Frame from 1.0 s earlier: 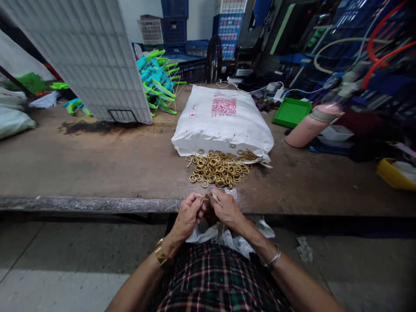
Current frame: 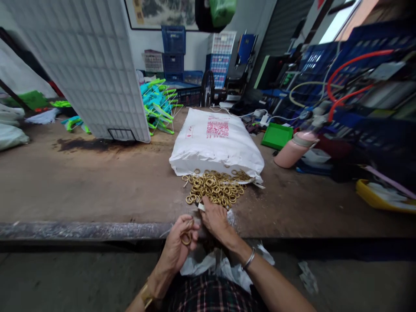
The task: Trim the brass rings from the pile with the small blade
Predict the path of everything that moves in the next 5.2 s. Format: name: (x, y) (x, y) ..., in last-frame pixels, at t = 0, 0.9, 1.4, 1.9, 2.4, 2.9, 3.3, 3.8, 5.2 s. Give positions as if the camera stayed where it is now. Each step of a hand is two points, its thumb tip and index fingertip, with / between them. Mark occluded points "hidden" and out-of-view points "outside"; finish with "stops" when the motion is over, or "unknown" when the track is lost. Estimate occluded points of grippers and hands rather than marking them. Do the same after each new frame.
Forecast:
small blade with white handle: (201, 207) (204, 218) (216, 216) (215, 216) (218, 216) (227, 220) (228, 218) (213, 229) (200, 199)
brass ring: hidden (199, 216) (204, 222) (206, 223) (209, 225) (217, 226) (219, 224) (210, 230) (184, 235)
left hand: (191, 220)/(192, 219) (200, 216)/(198, 222) (203, 218)/(201, 222) (208, 224)/(206, 230) (211, 226)/(208, 231) (220, 224)/(218, 233) (223, 224)/(219, 232) (212, 226)/(209, 233) (189, 218)/(187, 221)
right hand: (205, 209)/(204, 203) (206, 222)/(200, 218) (206, 214)/(207, 221) (207, 218)/(208, 224) (210, 217)/(212, 226) (218, 219)/(218, 226) (220, 216)/(218, 224) (218, 234)/(210, 231) (195, 201)/(194, 201)

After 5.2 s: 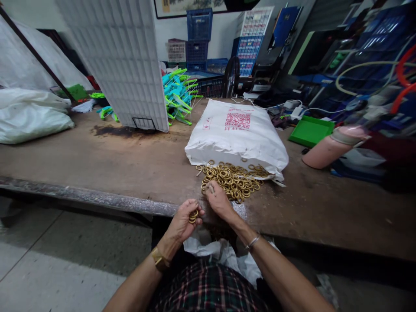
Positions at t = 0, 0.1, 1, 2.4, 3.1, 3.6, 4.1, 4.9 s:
small blade with white handle: (211, 188) (218, 190) (227, 202) (205, 190) (215, 196) (218, 198) (219, 205) (211, 205)
brass ring: (205, 190) (207, 193) (218, 208) (197, 228) (194, 214) hidden hidden hidden
brass ring: hidden hidden hidden hidden (206, 197) (208, 205) (210, 205) (217, 224)
left hand: (199, 203)/(197, 205) (202, 202)/(200, 201) (222, 208)/(220, 213) (203, 210)/(204, 218) (200, 201)/(197, 203) (209, 203)/(208, 208) (209, 205)/(206, 212) (216, 223)/(214, 233)
right hand: (207, 190)/(205, 190) (209, 190)/(209, 191) (219, 200)/(221, 209) (210, 194)/(209, 186) (210, 195)/(208, 194) (210, 198)/(212, 204) (213, 203)/(213, 209) (216, 209)/(210, 206)

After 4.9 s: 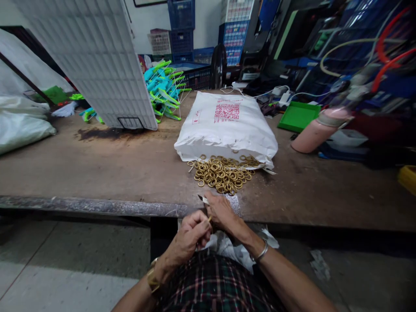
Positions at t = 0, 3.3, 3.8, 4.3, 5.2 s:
small blade with white handle: (204, 200) hidden hidden (257, 190) (238, 202)

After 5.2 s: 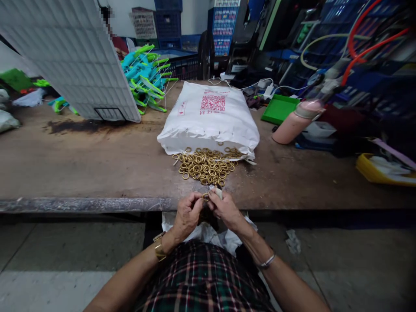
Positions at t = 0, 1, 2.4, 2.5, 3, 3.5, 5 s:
small blade with white handle: (218, 192) (210, 195) (210, 189) (207, 185) (205, 184) (208, 183) (201, 188)
brass ring: (205, 197) (198, 200) (192, 203) (187, 202) (182, 208) hidden hidden
brass ring: hidden hidden hidden hidden hidden (202, 182) (191, 192)
left hand: (204, 198)/(206, 202) (197, 202)/(196, 206) (193, 199)/(199, 208) (190, 198)/(194, 205) (184, 195)/(184, 200) (194, 185)/(192, 185) (191, 193)/(191, 199)
right hand: (209, 191)/(210, 200) (200, 194)/(201, 200) (211, 191)/(206, 185) (210, 188)/(206, 178) (210, 186)/(204, 180) (205, 184)/(201, 179) (192, 187)/(195, 194)

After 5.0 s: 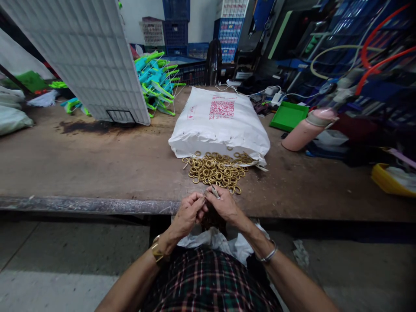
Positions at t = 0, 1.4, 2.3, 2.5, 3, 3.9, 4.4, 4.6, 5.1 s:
small blade with white handle: (215, 192) (235, 199) (214, 209) (242, 194) (242, 189) (217, 199) stops
brass ring: (205, 197) (208, 201) (208, 208) (215, 218) (197, 220) hidden hidden hidden hidden
brass ring: (237, 190) (237, 190) (237, 190) (237, 190) (226, 193) (206, 199) (206, 201) stops
left hand: (205, 197)/(205, 203) (211, 202)/(211, 210) (209, 211)/(208, 221) (213, 217)/(217, 230) (204, 206)/(204, 208) (207, 200)/(206, 206) (205, 201)/(205, 209) (204, 201)/(204, 208) (203, 201)/(200, 208)
right hand: (206, 192)/(208, 199) (229, 199)/(226, 200) (221, 211)/(214, 205) (243, 198)/(239, 193) (242, 191)/(241, 191) (208, 196)/(213, 209) (207, 196)/(209, 203) stops

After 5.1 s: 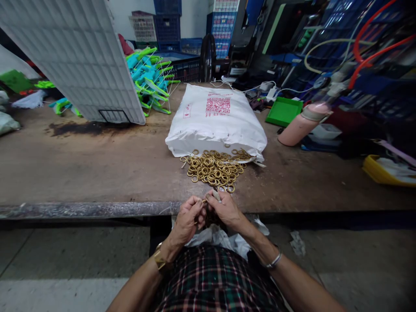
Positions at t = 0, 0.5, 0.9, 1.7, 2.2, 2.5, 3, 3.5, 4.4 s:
small blade with white handle: (216, 195) (208, 204) (211, 201) (235, 188) (223, 189) (220, 190) (216, 192) (216, 197) (209, 200)
brass ring: (204, 201) (202, 202) (204, 204) (199, 215) hidden hidden hidden hidden hidden
brass ring: hidden (230, 188) (230, 188) (218, 194) (211, 197) (209, 199) (206, 198) (204, 198) (203, 201)
left hand: (203, 201)/(200, 208) (202, 201)/(200, 206) (203, 207)/(202, 215) (203, 203)/(205, 205) (209, 200)/(210, 196) (208, 203)/(211, 202) (206, 199)/(205, 204) (203, 199)/(200, 205) (204, 201)/(202, 207)
right hand: (206, 196)/(207, 203) (210, 208)/(203, 209) (215, 207)/(208, 204) (232, 188)/(234, 186) (213, 191)/(213, 192) (208, 193)/(209, 195) (206, 193)/(209, 202) (209, 195)/(207, 201) (216, 203)/(210, 199)

